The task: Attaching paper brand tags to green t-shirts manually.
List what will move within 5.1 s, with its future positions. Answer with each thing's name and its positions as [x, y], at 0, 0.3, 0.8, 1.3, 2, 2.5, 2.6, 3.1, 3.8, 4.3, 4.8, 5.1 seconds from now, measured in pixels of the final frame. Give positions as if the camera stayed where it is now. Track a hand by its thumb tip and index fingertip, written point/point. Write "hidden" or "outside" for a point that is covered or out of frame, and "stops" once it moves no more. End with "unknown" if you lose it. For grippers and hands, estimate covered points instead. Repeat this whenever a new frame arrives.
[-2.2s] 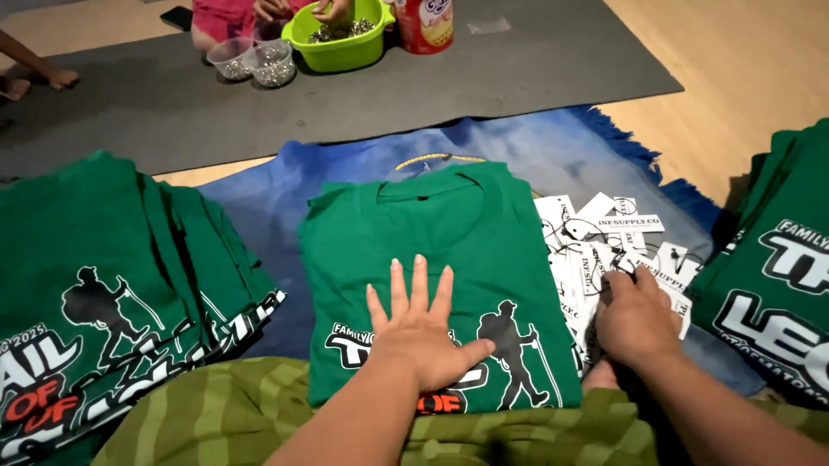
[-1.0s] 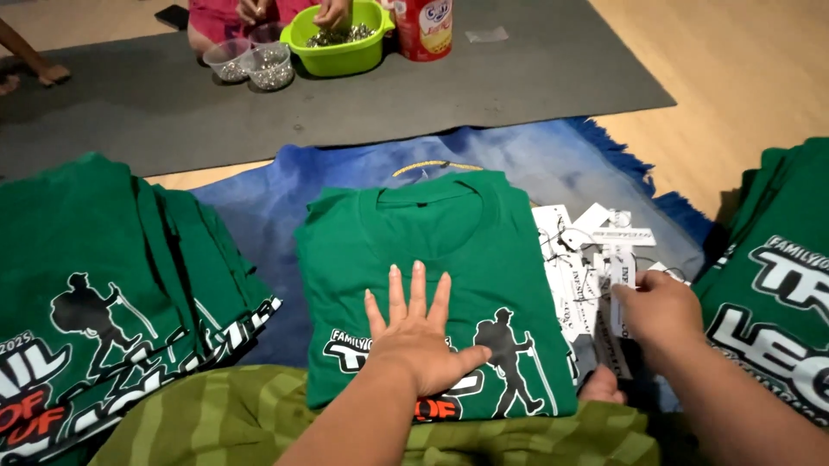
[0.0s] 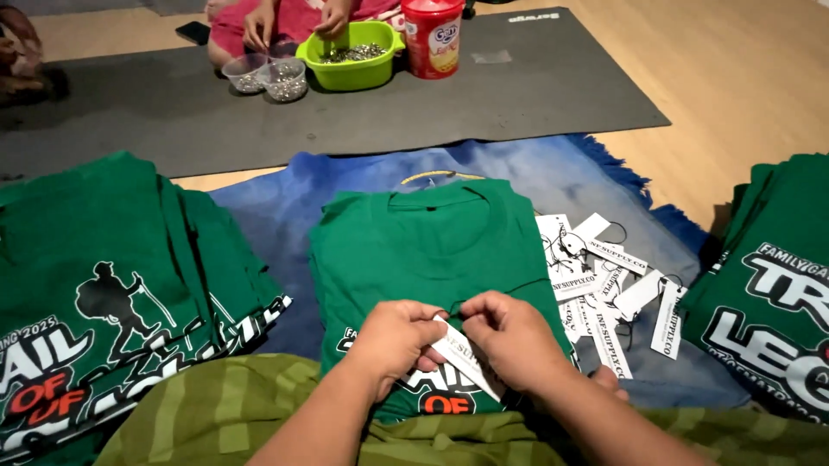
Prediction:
white paper brand tag with black string: [464, 359] [464, 336] [457, 334] [466, 343] [471, 331] [467, 338] [467, 337] [463, 342] [476, 333] [509, 285] [507, 293] [505, 309]
left hand: [439, 328]/[446, 320] [426, 305]/[436, 304] [421, 301]/[431, 300] [433, 308]/[437, 306] [436, 311]/[438, 310] [436, 314]/[438, 312] [435, 314]/[437, 312] [435, 314]/[434, 311] [440, 321]/[442, 314] [461, 324]/[463, 330] [455, 331]/[460, 330] [486, 397]/[476, 360]
right hand: [473, 327]/[464, 318] [509, 324]/[508, 292] [582, 319]/[585, 306] [495, 313]/[498, 317] [586, 293]/[598, 273] [507, 321]/[510, 319] [508, 317]/[509, 310] [503, 328]/[505, 333] [559, 263]/[560, 278] [480, 334]/[468, 269] [467, 342]/[462, 330] [500, 320]/[502, 327]

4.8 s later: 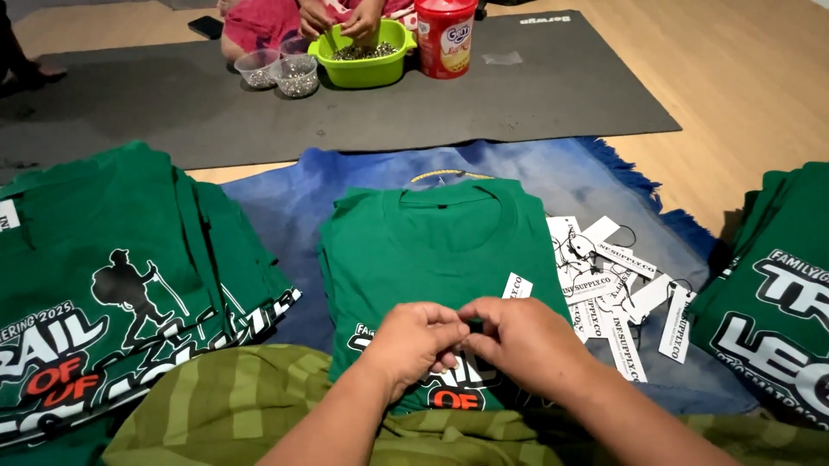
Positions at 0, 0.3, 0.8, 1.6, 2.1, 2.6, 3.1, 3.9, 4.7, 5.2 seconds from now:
white paper brand tag with black string: [514, 295] [512, 311] [521, 323] [542, 304] hidden hidden hidden hidden hidden hidden
folded green printed t-shirt: [446, 293] [446, 293] [446, 298] [452, 278] [460, 347] [467, 351] stops
left hand: [460, 331]/[465, 330] [491, 399]/[481, 361] [487, 403]/[474, 391] [497, 316]/[480, 323] [455, 274]/[457, 263] [462, 255]/[461, 246] [466, 258]/[464, 252] [461, 257]/[463, 252] stops
right hand: [473, 342]/[468, 330] [506, 321]/[507, 329] [542, 283]/[541, 296] [546, 259]/[544, 267] [492, 248]/[495, 253] [478, 249]/[474, 251] [484, 258]/[483, 253] [479, 259]/[480, 255] stops

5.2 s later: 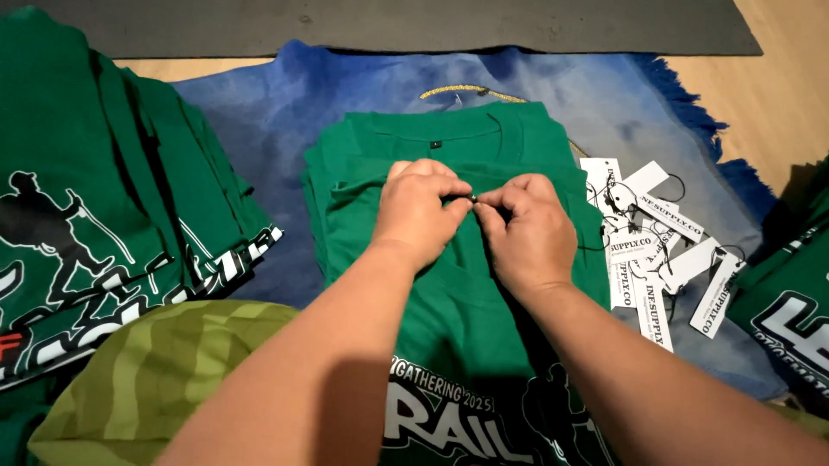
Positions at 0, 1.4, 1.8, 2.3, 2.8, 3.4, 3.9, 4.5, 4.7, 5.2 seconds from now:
left hand: [463, 203]/[467, 195] [458, 199]/[460, 194] [458, 196]/[457, 195] [455, 191]/[454, 194] stops
right hand: [484, 211]/[486, 207] [480, 198]/[475, 195] [478, 198]/[474, 194] [479, 199]/[476, 198] [480, 198]/[474, 197] [472, 195]/[466, 195] [474, 190]/[468, 205] [484, 201]/[480, 201] [480, 199]/[477, 196] [474, 200]/[472, 206]

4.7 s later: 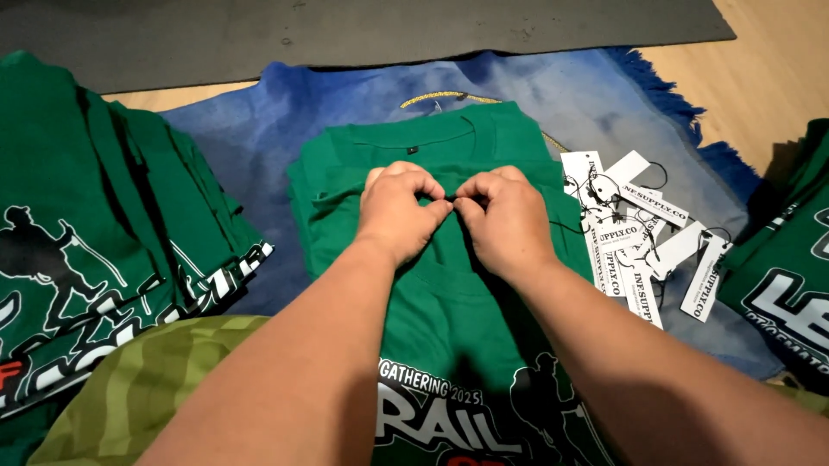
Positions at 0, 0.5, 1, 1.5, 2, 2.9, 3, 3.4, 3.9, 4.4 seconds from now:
white paper brand tag with black string: hidden hidden hidden hidden hidden hidden hidden [574, 240] [506, 223] [485, 248]
left hand: [442, 207]/[439, 204] [440, 207]/[440, 207] [443, 202]/[441, 208] [441, 199]/[436, 211] [440, 199]/[434, 211] [439, 193]/[438, 205] [435, 189]/[438, 201] [424, 200]/[431, 218] [378, 255]/[381, 239] [376, 264]/[376, 263]
right hand: [466, 204]/[462, 201] [459, 205]/[459, 211] [457, 206]/[459, 211] [455, 215]/[460, 216] [459, 209]/[462, 211] [456, 209]/[459, 208] [456, 210]/[458, 207] [459, 227]/[456, 215] [514, 243]/[530, 198] [475, 257]/[511, 237]

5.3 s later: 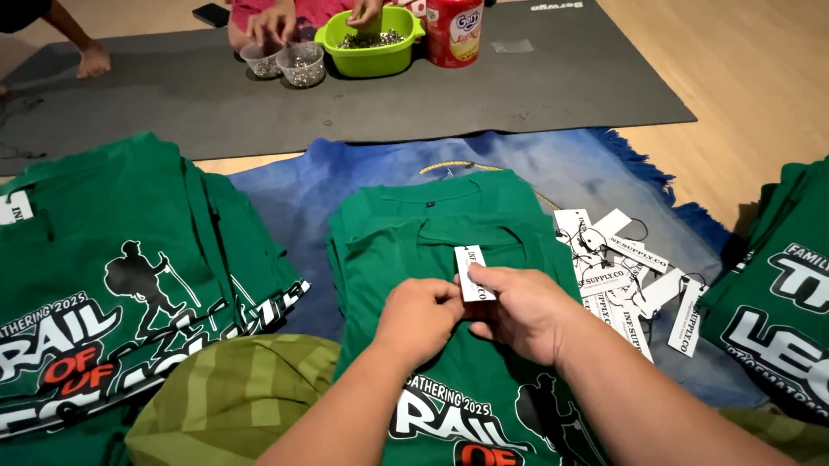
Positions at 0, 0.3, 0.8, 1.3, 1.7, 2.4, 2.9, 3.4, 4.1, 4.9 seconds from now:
white paper brand tag with black string: [474, 274] [478, 277] [467, 277] [468, 273] [475, 284] [469, 278] [462, 264] [464, 244] stops
folded green printed t-shirt: [466, 347] [466, 347] [466, 347] [466, 347] [466, 347] [466, 347] [466, 347] [466, 347] [461, 340] [465, 323]
left hand: [452, 305]/[461, 309] [451, 260]/[454, 279] [458, 271]/[451, 276] [461, 277]/[455, 286] [450, 305]/[453, 300] [465, 330]/[459, 328] [454, 302]/[455, 294] [433, 286]/[421, 249] [378, 227]/[382, 223] [373, 260]/[369, 261]
right hand: [465, 266]/[464, 277] [468, 276]/[476, 286] [486, 260]/[481, 263] [514, 236]/[528, 215] [479, 295]/[477, 258] [476, 318]/[476, 293] [464, 289]/[473, 300] [478, 296]/[481, 270] [518, 252]/[511, 209] [551, 249]/[544, 244]

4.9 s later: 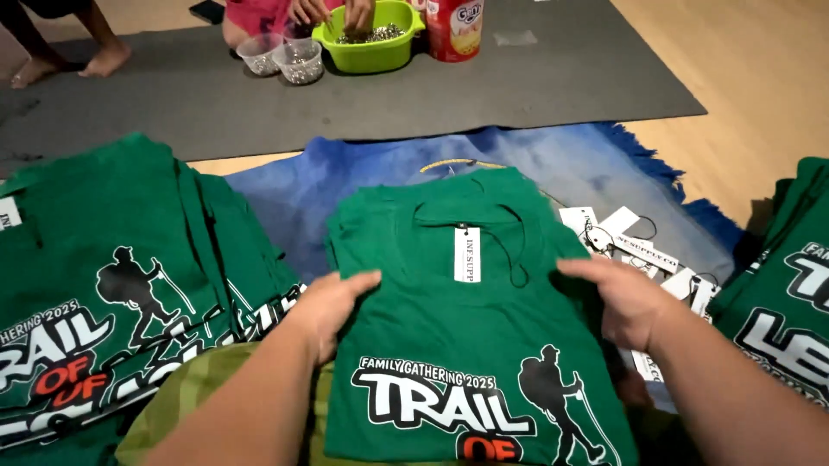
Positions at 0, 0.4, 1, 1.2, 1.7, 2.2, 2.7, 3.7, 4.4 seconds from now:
folded green printed t-shirt: [469, 339] [468, 340] [491, 323] [557, 288] [654, 230] [672, 153] [655, 127] [652, 133] [662, 159]
left hand: [372, 272]/[369, 272] [380, 312]/[369, 290] [410, 293]/[402, 246] [476, 249]/[449, 186] [585, 207]/[575, 153] [591, 146]/[589, 109] [557, 207]/[563, 183] [545, 191]/[539, 200] [494, 303]/[482, 249]
right hand: [560, 260]/[552, 253] [540, 322]/[539, 291] [571, 315]/[555, 265] [611, 278]/[597, 223] [696, 237]/[684, 187] [706, 170]/[695, 135] [660, 214]/[651, 193] [648, 232]/[662, 205] [506, 305]/[525, 253]

